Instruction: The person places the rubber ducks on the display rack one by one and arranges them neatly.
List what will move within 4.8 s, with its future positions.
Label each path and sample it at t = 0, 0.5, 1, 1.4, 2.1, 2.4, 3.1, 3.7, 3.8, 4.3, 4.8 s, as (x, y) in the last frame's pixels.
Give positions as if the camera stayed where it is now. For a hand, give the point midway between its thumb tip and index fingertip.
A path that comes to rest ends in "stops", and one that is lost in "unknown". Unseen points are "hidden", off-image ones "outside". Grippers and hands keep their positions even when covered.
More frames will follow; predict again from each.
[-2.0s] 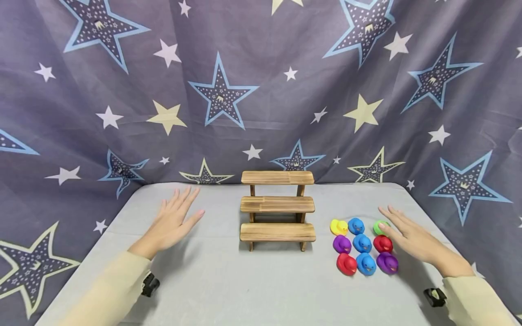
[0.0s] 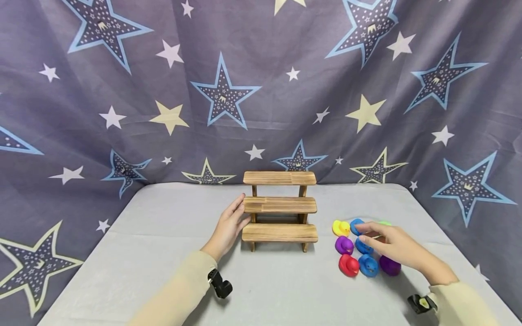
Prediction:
red rubber duck: (348, 265) (348, 265) (348, 265) (350, 266) (350, 265) (350, 263) (345, 246) (321, 225) (317, 222) (294, 208) (274, 194)
right hand: (351, 233) (344, 251) (340, 263) (341, 267) (342, 268) (343, 266) (338, 249) (316, 229) (311, 226) (287, 211) (267, 197)

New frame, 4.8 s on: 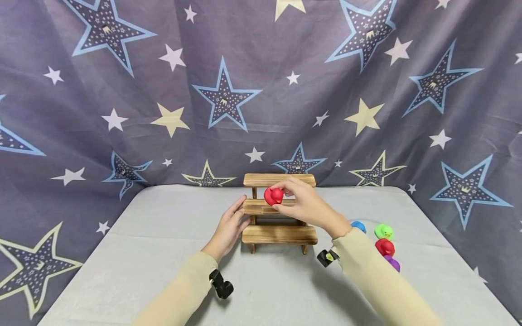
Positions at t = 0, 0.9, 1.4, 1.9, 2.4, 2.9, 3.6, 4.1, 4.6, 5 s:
red rubber duck: (274, 196) (258, 177) stops
right hand: (267, 198) (252, 180) (253, 175) (252, 176) (252, 176) (253, 175) (258, 178) (266, 183) (280, 191) (298, 201)

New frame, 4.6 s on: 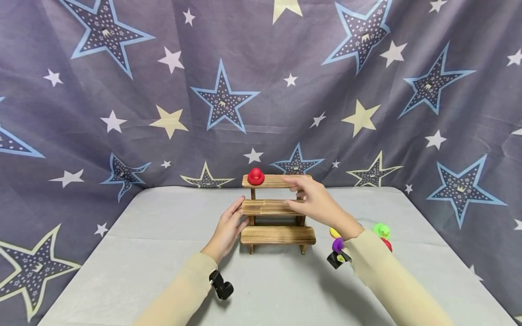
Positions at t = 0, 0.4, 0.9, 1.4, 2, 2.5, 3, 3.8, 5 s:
blue rubber duck: (367, 265) (367, 265) (367, 265) (367, 265) (367, 265) (365, 265) (365, 265) (362, 261) (330, 221)
right hand: (278, 191) (296, 202) (318, 217) (337, 241) (351, 258) (353, 266) (353, 267) (351, 263) (323, 224)

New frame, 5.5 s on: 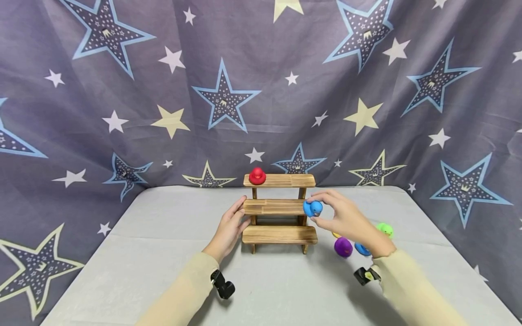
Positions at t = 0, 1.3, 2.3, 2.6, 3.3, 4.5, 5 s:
blue rubber duck: (313, 208) (281, 179) stops
right hand: (304, 210) (274, 179) (271, 175) (272, 175) (273, 174) (294, 180) (306, 188)

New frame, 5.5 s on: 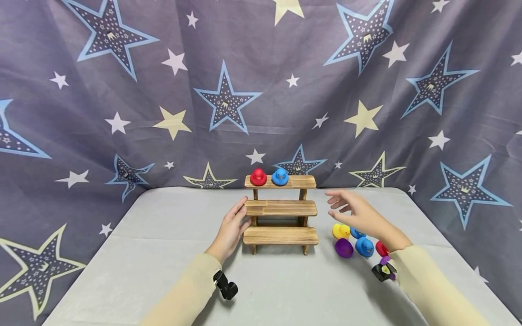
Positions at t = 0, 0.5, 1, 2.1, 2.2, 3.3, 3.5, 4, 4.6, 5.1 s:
purple rubber duck: (344, 248) (344, 248) (344, 248) (344, 248) (344, 248) (340, 223) (338, 214) (331, 197) (322, 185) (310, 180)
right hand: (320, 202) (329, 229) (333, 242) (335, 249) (334, 249) (332, 223) (330, 214) (323, 198) (313, 186) (302, 181)

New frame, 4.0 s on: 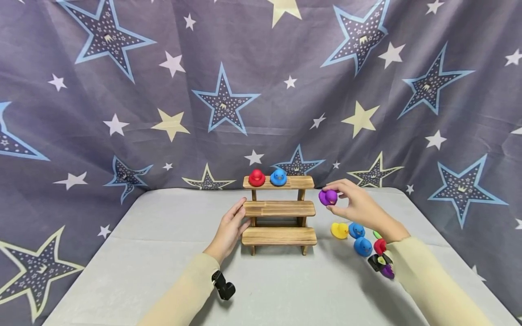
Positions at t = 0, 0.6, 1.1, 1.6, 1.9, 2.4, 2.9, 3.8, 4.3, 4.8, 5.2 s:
purple rubber duck: (329, 197) (320, 185) (308, 180) (301, 177) stops
right hand: (320, 198) (311, 186) (300, 181) (295, 176) (295, 177) (294, 175) (295, 175) (305, 183) (317, 193) (325, 207) (326, 217)

